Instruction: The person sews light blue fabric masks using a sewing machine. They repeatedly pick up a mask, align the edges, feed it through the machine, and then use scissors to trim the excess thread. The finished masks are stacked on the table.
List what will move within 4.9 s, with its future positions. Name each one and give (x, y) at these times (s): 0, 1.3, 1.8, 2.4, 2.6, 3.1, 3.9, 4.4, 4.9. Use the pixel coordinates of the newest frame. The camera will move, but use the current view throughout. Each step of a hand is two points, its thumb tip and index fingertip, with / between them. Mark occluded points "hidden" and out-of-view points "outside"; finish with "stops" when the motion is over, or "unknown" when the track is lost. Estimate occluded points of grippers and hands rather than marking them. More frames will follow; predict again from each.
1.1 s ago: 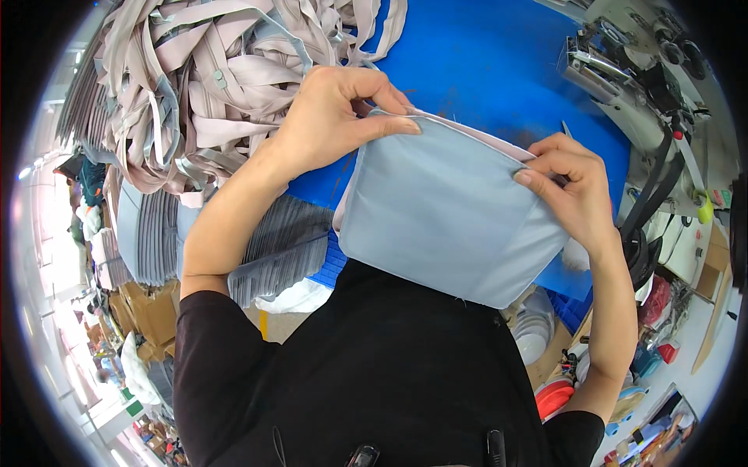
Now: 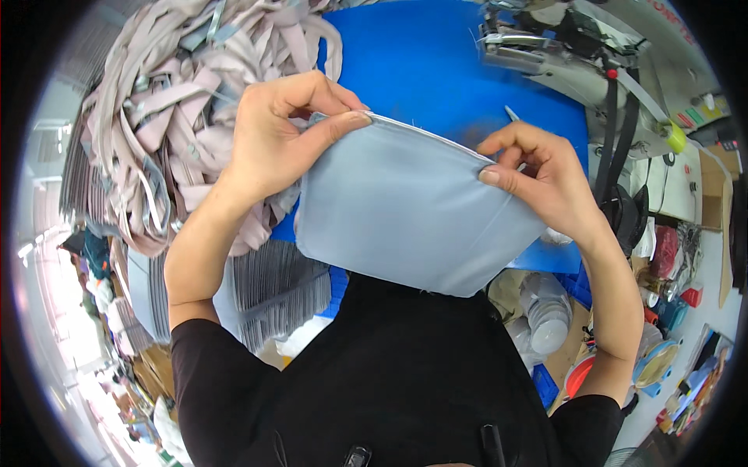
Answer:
light blue and pink fabric piece: (415, 204) (421, 96) (426, 85) (429, 47) (444, 45) (442, 45) (417, 25) (407, 23) (414, 33)
left hand: (353, 120)/(345, 125) (482, 6)/outside outside (476, 90)/(479, 64) (471, 93)/(477, 73) (479, 95)/(487, 93) (451, 71)/(444, 43) outside (420, 92)/(411, 84)
right hand: (483, 178)/(496, 172) (498, 77)/(484, 82) (504, 78)/(491, 81) (493, 49)/(484, 52) (484, 82)/(490, 85) (493, 85)/(483, 85) (485, 47)/(480, 51) (490, 49)/(483, 57) (488, 47)/(479, 51)

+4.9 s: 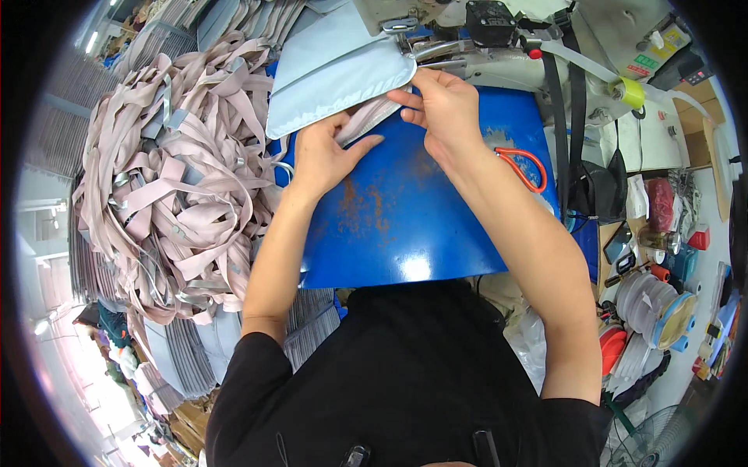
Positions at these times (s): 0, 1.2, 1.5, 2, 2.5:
light blue and pink fabric piece: (339, 76) (342, 102) (350, 107) (354, 110) (355, 119)
left hand: (362, 129)/(352, 123) (356, 145)/(378, 108) (303, 70)/(378, 51) (323, 85)/(375, 64) (400, 117)/(411, 78)
right hand: (409, 69)/(404, 74) (405, 98)/(400, 87) (406, 95)/(402, 81) (408, 87)/(403, 77) (421, 113)/(419, 94)

